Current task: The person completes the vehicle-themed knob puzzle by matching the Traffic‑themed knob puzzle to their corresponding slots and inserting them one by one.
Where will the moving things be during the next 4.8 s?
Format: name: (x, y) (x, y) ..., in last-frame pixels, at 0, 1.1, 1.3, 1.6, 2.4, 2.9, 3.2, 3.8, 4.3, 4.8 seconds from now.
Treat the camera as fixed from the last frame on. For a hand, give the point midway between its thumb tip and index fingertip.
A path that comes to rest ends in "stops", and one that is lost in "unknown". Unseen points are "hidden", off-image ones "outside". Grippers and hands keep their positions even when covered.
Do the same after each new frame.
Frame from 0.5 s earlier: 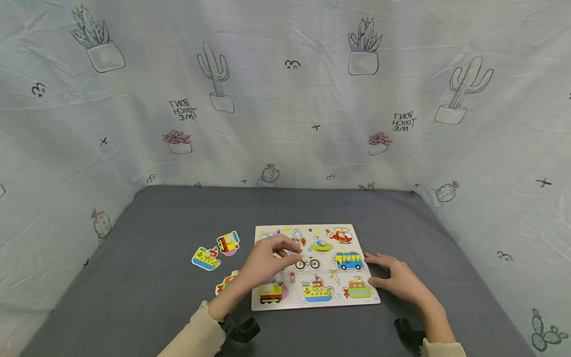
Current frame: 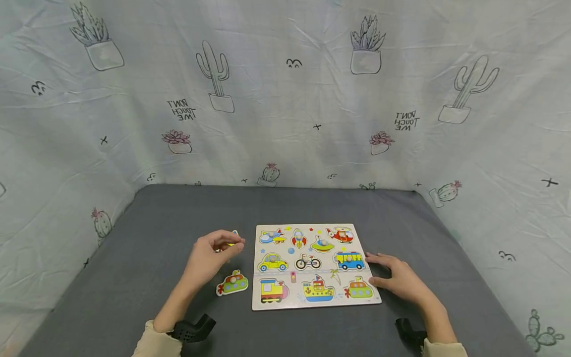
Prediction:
train puzzle piece: (229, 242) (229, 242) (229, 242) (229, 243) (229, 243) (230, 243) (230, 243) (228, 236) (228, 229) (245, 241)
left hand: (238, 246) (224, 238) (224, 239) (221, 241) (225, 242) (226, 242) (226, 242) (223, 234) (221, 227) (239, 239)

